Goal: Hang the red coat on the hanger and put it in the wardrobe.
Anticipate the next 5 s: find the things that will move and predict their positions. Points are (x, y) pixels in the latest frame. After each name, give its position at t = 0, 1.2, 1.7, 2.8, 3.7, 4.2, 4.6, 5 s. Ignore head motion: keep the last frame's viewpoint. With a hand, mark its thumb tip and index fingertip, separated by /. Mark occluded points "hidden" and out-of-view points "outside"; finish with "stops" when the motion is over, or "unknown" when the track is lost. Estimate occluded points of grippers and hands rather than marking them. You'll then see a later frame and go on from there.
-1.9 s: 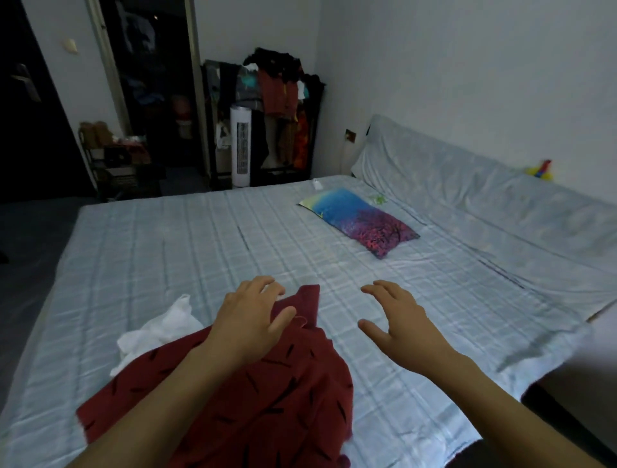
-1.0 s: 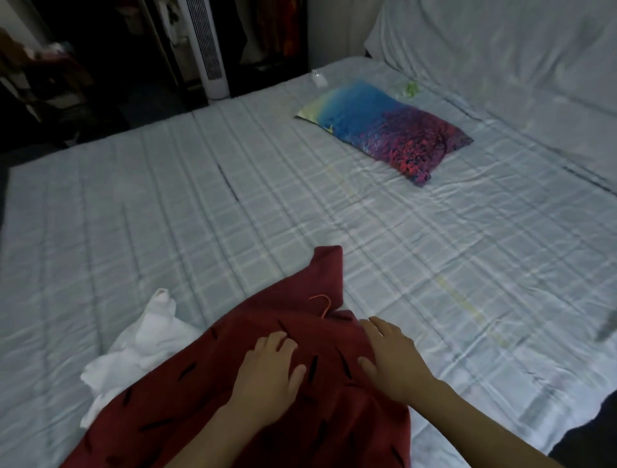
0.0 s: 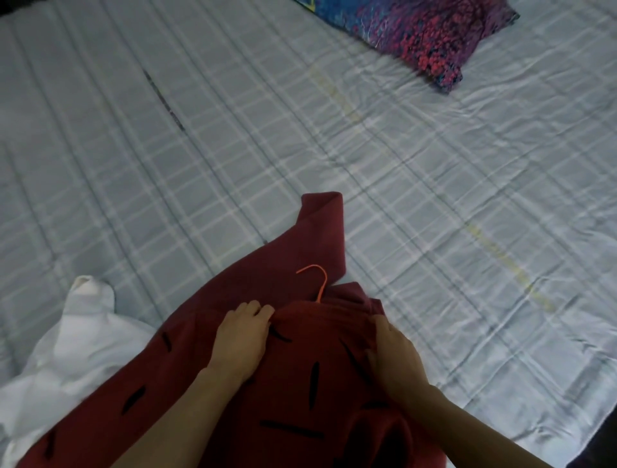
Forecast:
red coat with black dashes on an orange hanger: (294, 400) outside hidden hidden hidden hidden hidden hidden

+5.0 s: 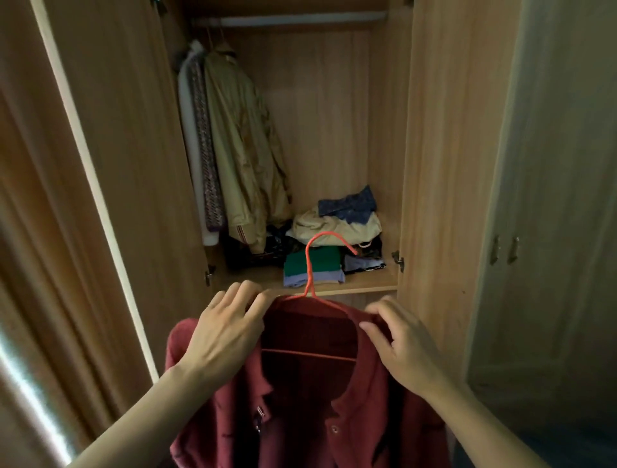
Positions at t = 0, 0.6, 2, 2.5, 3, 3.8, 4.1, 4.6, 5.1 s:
red coat with black dashes on an orange hanger: (304, 396) (251, 343) (308, 235) (299, 203) (292, 170) (299, 127) (279, 112) (250, 92) (243, 104)
left hand: (254, 317)/(268, 296) (208, 266)/(208, 256) (254, 209)/(253, 206) (259, 185)/(257, 182) (262, 156)/(261, 153) (261, 96)/(259, 93) (245, 77)/(245, 72) (218, 47)/(220, 43) (215, 68)/(212, 54)
right hand: (361, 320)/(364, 316) (332, 253)/(337, 251) (349, 208)/(349, 204) (336, 183)/(336, 180) (323, 156)/(323, 154) (293, 101)/(295, 102) (275, 83)/(276, 83) (249, 58)/(249, 57) (243, 80)/(243, 69)

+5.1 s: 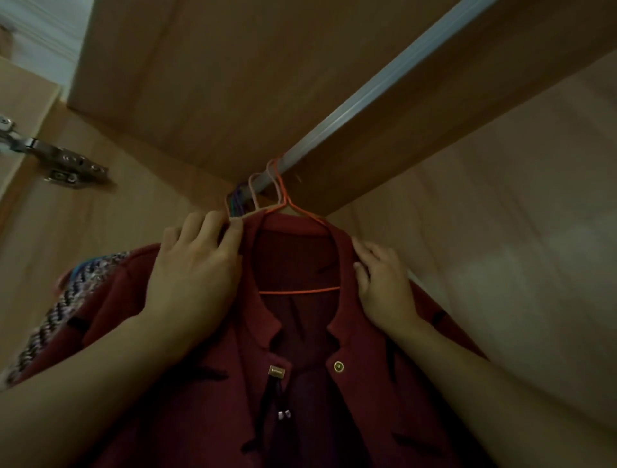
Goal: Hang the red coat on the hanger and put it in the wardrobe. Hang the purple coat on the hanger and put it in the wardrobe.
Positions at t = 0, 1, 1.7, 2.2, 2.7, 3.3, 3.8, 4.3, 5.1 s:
red coat with black dashes on an orange hanger: (284, 357) outside outside outside outside outside outside hidden hidden
left hand: (230, 254)/(226, 225) outside/(225, 448) outside unknown
right hand: (356, 263)/(354, 238) outside/(367, 431) outside unknown

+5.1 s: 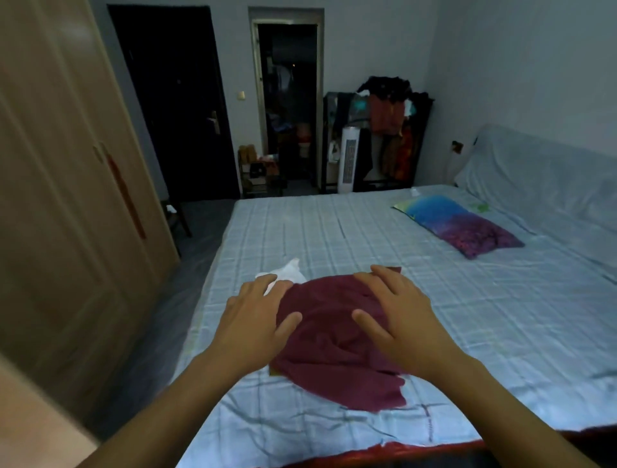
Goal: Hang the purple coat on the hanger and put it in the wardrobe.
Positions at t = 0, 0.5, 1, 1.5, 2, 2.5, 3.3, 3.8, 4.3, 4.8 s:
purple coat on a teal hanger: (333, 343) (333, 343) (333, 343) (333, 343) (333, 343) (333, 343) (328, 345) (331, 350) (334, 352) (329, 316)
left hand: (300, 312)/(293, 281) (344, 249)/(338, 233) (296, 245)/(290, 237) (295, 257)/(284, 253) (287, 280)/(277, 279) (281, 305)/(270, 301) (280, 320)/(277, 314) (292, 324)/(279, 316) (291, 321)/(286, 317) (294, 293)/(287, 283)
right hand: (355, 309)/(358, 275) (383, 259)/(388, 235) (341, 246)/(344, 229) (337, 246)/(335, 236) (321, 266)/(317, 259) (296, 283)/(289, 278) (299, 296)/(294, 293) (304, 300)/(301, 296) (308, 301)/(303, 296) (312, 267)/(307, 257)

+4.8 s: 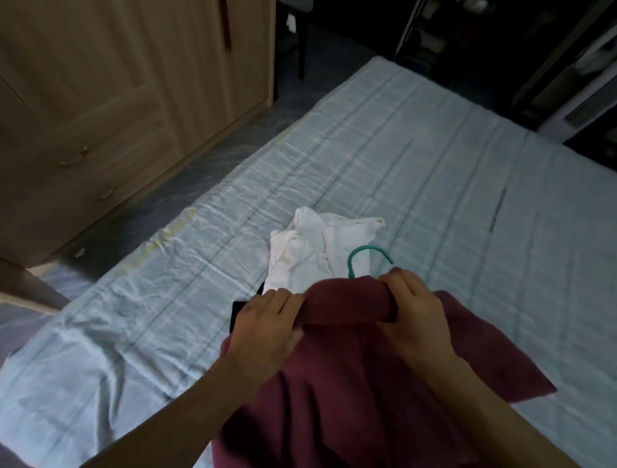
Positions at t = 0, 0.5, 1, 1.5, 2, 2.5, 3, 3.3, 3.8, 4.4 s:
purple coat on a teal hanger: (342, 391) outside hidden hidden hidden hidden hidden hidden hidden hidden

